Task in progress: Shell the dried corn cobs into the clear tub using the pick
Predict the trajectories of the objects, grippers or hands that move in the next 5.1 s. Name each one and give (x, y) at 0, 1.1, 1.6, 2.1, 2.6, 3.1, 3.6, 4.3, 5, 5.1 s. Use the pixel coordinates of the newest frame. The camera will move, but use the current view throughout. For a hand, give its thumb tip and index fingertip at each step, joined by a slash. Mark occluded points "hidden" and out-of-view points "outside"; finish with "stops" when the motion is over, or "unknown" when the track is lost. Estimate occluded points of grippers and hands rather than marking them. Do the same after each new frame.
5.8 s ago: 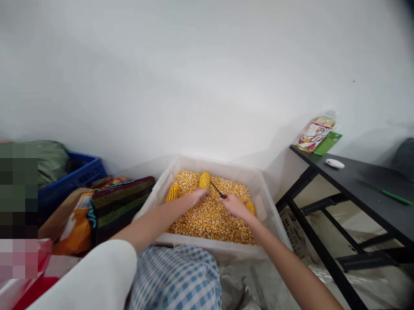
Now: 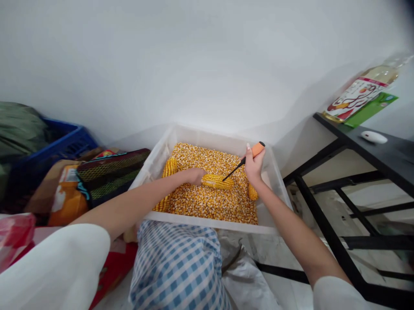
dried yellow corn cob: (216, 182) (216, 181) (216, 182) (217, 179) (221, 176) (218, 173) (203, 173) stops
orange-handled pick with black shaft: (244, 160) (234, 167) (236, 163) (242, 162) (250, 157) (250, 153) (231, 169) (243, 173) (236, 182) (236, 182)
left hand: (199, 185)/(204, 181) (200, 187)/(204, 184) (201, 185)/(204, 182) (202, 184)/(207, 174) (215, 172)/(218, 167) (215, 156)/(214, 159) (217, 151)/(215, 153) (207, 176)/(204, 163) (204, 180)/(202, 167) (204, 179)/(202, 167)
right hand: (248, 149)/(254, 149) (232, 164)/(237, 162) (238, 153)/(243, 151) (250, 147)/(250, 149) (262, 145)/(262, 146) (267, 145)/(265, 146) (236, 158)/(240, 153) (239, 181)/(244, 184) (232, 183)/(233, 189) (231, 182)/(232, 188)

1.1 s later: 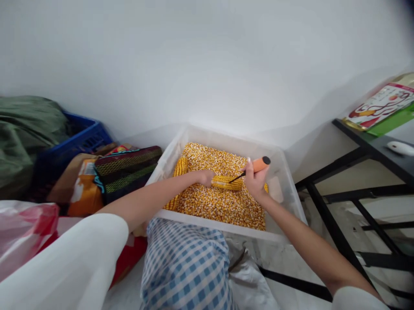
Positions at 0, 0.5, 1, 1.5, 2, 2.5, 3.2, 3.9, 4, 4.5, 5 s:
dried yellow corn cob: (225, 183) (225, 183) (227, 181) (233, 179) (229, 176) (215, 174) (216, 169) (214, 171) stops
orange-handled pick with black shaft: (248, 171) (249, 167) (256, 166) (265, 162) (266, 158) (245, 172) (255, 178) (246, 185) (247, 185) (236, 187) (242, 187)
left hand: (209, 188)/(213, 185) (210, 186)/(214, 182) (212, 185)/(217, 175) (227, 175)/(230, 169) (229, 158)/(226, 161) (230, 153)/(227, 155) (218, 177)/(214, 163) (214, 181)/(212, 168) stops
right hand: (246, 168)/(251, 166) (252, 157)/(257, 155) (265, 151)/(264, 153) (280, 150)/(278, 152) (285, 151)/(282, 151) (250, 162)/(254, 157) (251, 186)/(255, 188) (242, 186)/(243, 192) (242, 185)/(243, 192) (234, 183)/(233, 190) (237, 188)/(238, 195)

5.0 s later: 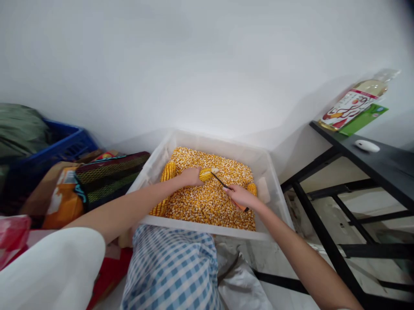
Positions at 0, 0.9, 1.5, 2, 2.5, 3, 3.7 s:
orange-handled pick with black shaft: (229, 189) (232, 188) (230, 187) (230, 184) (229, 185) (231, 184) (236, 175)
right hand: (224, 190)/(226, 197) (226, 188)/(228, 195) (226, 189)/(228, 196) (224, 186)/(228, 193) (224, 185)/(227, 192) (226, 185)/(230, 192) (232, 179)/(235, 182)

